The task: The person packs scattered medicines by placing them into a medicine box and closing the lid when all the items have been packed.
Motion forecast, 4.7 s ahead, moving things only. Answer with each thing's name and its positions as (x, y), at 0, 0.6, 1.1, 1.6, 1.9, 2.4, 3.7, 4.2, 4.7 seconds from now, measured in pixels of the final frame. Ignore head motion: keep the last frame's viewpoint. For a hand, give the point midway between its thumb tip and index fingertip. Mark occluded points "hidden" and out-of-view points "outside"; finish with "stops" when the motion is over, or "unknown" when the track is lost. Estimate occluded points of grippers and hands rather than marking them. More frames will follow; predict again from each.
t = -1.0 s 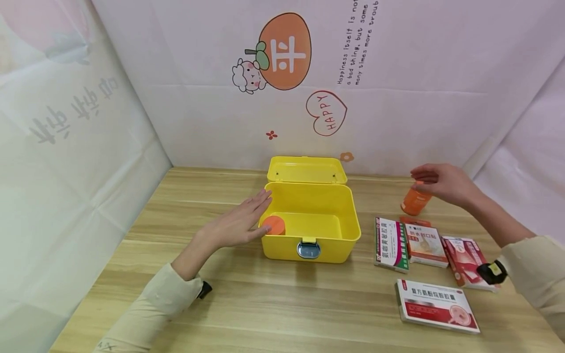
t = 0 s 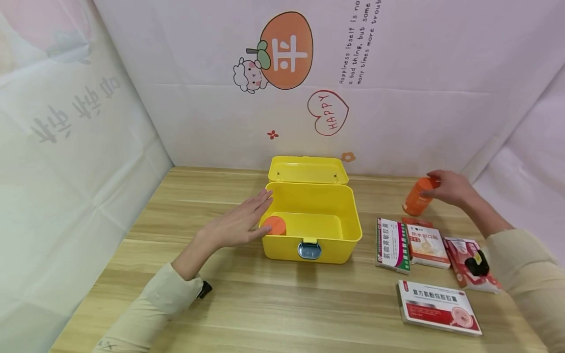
orange medicine bottle: (420, 196) (420, 196) (420, 196) (416, 197) (414, 196) (405, 197) (394, 197) (388, 195) (383, 195)
right hand: (430, 184) (432, 191) (432, 191) (429, 191) (424, 191) (415, 193) (404, 193) (398, 192) (394, 192)

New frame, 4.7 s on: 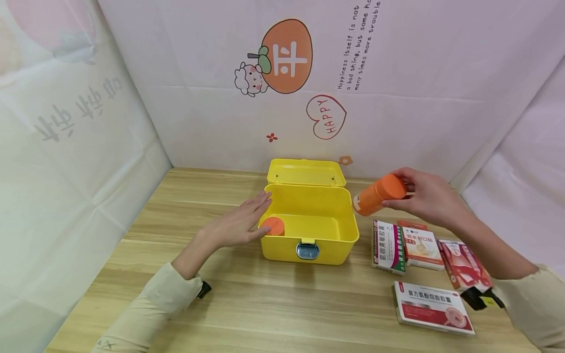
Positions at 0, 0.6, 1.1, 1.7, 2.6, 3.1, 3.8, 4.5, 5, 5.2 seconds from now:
orange medicine bottle: (380, 195) (364, 195) (349, 196) (333, 200) (319, 204) (310, 202) (298, 202) (293, 202) (288, 202) (286, 203)
right hand: (390, 193) (375, 193) (359, 196) (343, 198) (327, 202) (317, 201) (305, 200) (299, 200) (294, 200) (292, 201)

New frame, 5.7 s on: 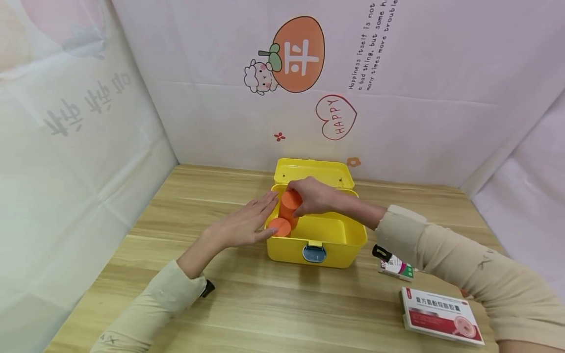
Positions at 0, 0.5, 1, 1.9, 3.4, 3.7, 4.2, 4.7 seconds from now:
right hand: (295, 206) (293, 210) (290, 213) (284, 212) (335, 206) (351, 214) (369, 225) (384, 239)

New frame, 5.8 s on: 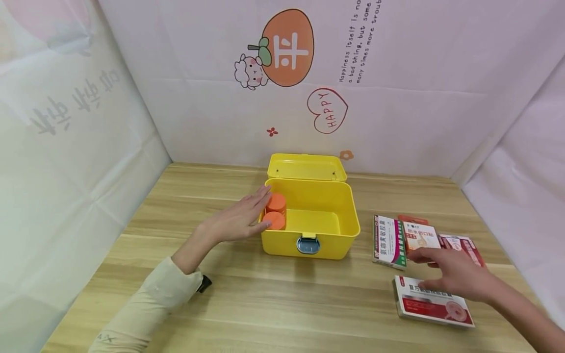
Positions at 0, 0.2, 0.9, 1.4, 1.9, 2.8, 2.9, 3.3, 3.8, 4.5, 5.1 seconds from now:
red and white medicine carton: (433, 301) (433, 301) (433, 301) (435, 308) (438, 312) (429, 295) (427, 291) (421, 280) (409, 262) (377, 215) (346, 199)
right hand: (416, 275) (422, 282) (426, 299) (426, 300) (435, 297) (434, 279) (433, 276) (428, 265) (416, 250) (385, 204) (355, 192)

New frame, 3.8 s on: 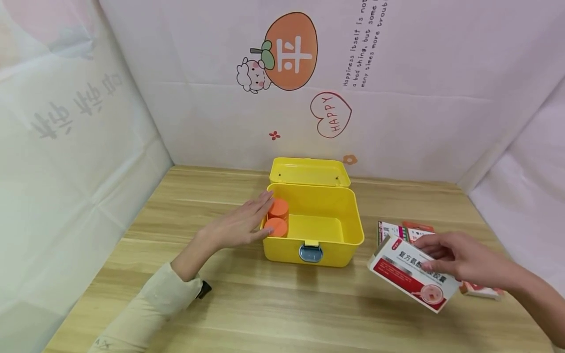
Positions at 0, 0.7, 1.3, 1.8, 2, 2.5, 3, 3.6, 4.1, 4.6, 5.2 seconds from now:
red and white medicine carton: (415, 274) (383, 225) (352, 207) (336, 201) (334, 202) (328, 206) (326, 213) (320, 220) (322, 221) (318, 224) (318, 226)
right hand: (422, 259) (390, 211) (359, 199) (344, 191) (341, 191) (333, 197) (329, 205) (323, 213) (325, 215) (321, 217) (320, 221)

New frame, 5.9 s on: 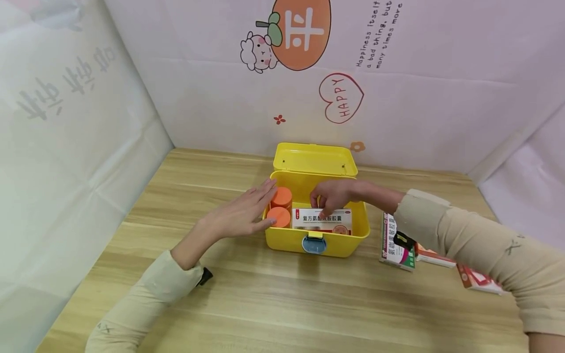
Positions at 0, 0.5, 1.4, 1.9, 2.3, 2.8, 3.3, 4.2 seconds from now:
right hand: (324, 216) (323, 219) (324, 226) (334, 219) (344, 211) (364, 199) (386, 199) (406, 231)

